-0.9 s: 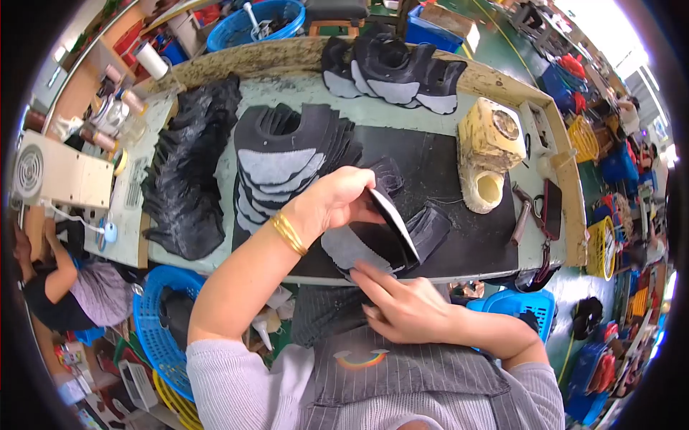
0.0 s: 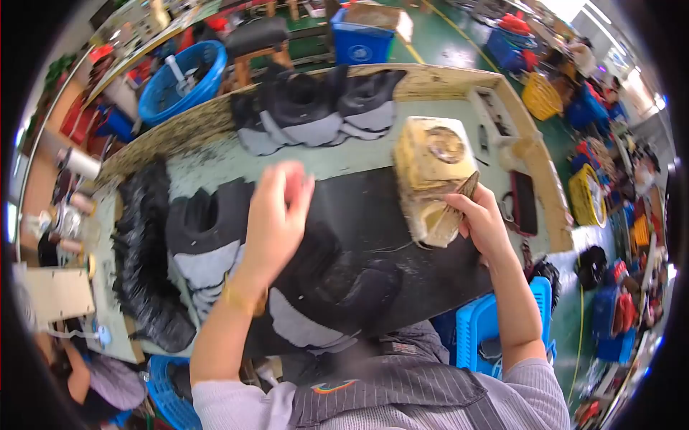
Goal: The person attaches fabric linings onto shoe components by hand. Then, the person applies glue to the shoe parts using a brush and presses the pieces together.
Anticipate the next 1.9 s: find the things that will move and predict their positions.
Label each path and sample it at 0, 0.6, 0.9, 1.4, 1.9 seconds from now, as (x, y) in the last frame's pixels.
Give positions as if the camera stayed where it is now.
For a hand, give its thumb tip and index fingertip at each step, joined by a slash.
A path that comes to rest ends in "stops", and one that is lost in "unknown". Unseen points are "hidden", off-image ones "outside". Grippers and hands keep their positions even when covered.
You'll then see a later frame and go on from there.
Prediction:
stack of black shoe uppers with grey lining: (326, 299) (312, 314) (309, 318) (317, 312) (300, 312)
glue brush: (454, 206) (302, 263) (304, 288) (361, 253) (338, 328)
left hand: (310, 184)/(300, 170) (286, 312)/(263, 295) (287, 312)/(268, 297) (288, 312)/(274, 293) (279, 299)/(279, 308)
right hand: (446, 195)/(438, 191) (288, 260)/(299, 249) (303, 306)/(309, 293) (345, 255)/(359, 256) (330, 326)/(336, 318)

